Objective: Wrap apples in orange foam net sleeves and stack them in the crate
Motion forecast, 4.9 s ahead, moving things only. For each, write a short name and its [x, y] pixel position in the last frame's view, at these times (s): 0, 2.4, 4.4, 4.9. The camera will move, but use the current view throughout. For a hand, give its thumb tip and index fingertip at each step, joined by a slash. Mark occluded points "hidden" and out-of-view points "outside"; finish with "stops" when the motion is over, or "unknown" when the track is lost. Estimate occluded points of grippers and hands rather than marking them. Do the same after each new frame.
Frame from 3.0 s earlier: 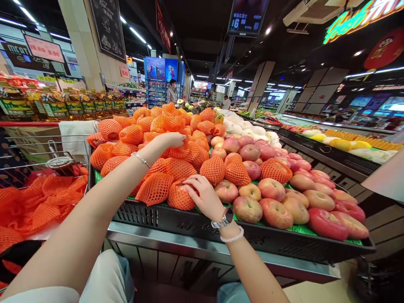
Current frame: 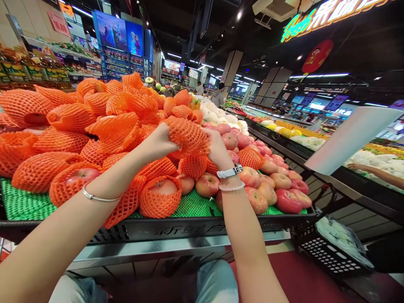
orange foam net sleeve: [188, 137] [183, 131] [184, 133] [166, 119]
red apple: hidden hidden [184, 135] [168, 121]
left hand: [194, 145]/[193, 138] [190, 144]/[196, 125] [194, 144]/[192, 129] [166, 111]/[175, 108]

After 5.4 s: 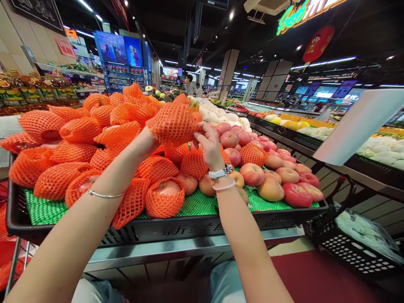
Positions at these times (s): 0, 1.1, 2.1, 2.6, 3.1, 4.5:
orange foam net sleeve: [174, 123] [198, 122] [176, 130] [175, 134] [179, 130] [178, 132]
red apple: [176, 125] [198, 123] [176, 130] stops
right hand: [193, 134]/[193, 134] [209, 121]/[208, 116] [177, 136]/[187, 121] [165, 147]/[184, 118] [199, 125]/[192, 118] [191, 128]/[187, 116]

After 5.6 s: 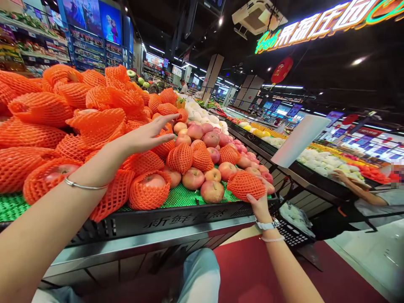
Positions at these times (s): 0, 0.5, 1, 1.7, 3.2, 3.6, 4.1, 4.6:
orange foam net sleeve: [246, 186] [237, 189] [233, 189] [234, 192] [237, 185] stops
red apple: [246, 186] [237, 189] [233, 189] [234, 192] [237, 186] stops
orange foam net sleeve: hidden hidden hidden [143, 140] [172, 142] [176, 135] [175, 135] [173, 131]
left hand: [177, 139]/[180, 117] [177, 139]/[178, 132] [165, 127]/[165, 126] [150, 141]/[153, 138] [145, 93]/[170, 108] [174, 133]/[173, 135] [183, 145]/[183, 126] [174, 142]/[180, 125]
right hand: [244, 193]/[255, 178] [233, 199]/[244, 177] [227, 196]/[237, 177] [234, 175]/[235, 159] [173, 143]/[174, 132] [170, 140]/[179, 125] [191, 139]/[187, 131] [206, 201]/[210, 179]

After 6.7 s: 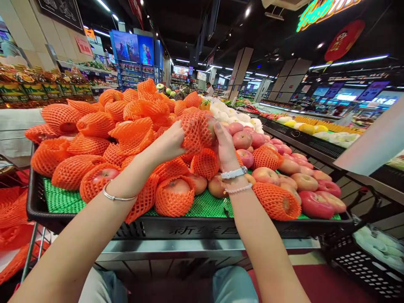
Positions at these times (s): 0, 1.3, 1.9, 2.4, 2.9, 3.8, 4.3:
orange foam net sleeve: [196, 130] [205, 130] [219, 127] [208, 132] [201, 131] [191, 125] [193, 126]
red-green apple: [202, 131] hidden [219, 127] [208, 132] [200, 131] [191, 126] [193, 127]
left hand: [201, 146]/[209, 128] [184, 140]/[191, 138] [202, 144]/[211, 133] [198, 145]/[203, 121] [204, 143]/[202, 117] [194, 123]/[191, 125] [186, 117]/[189, 124]

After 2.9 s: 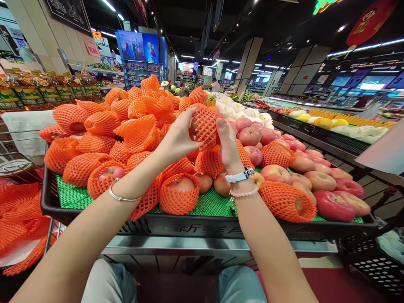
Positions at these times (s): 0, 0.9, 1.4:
orange foam net sleeve: [206, 126] [194, 120] [197, 122]
red-green apple: [204, 126] [194, 121] [197, 123]
left hand: [208, 140]/[206, 111] [198, 118]/[195, 121] [189, 113]/[193, 120]
right hand: [222, 118]/[209, 118] [202, 126]/[208, 130] [206, 125]/[214, 125]

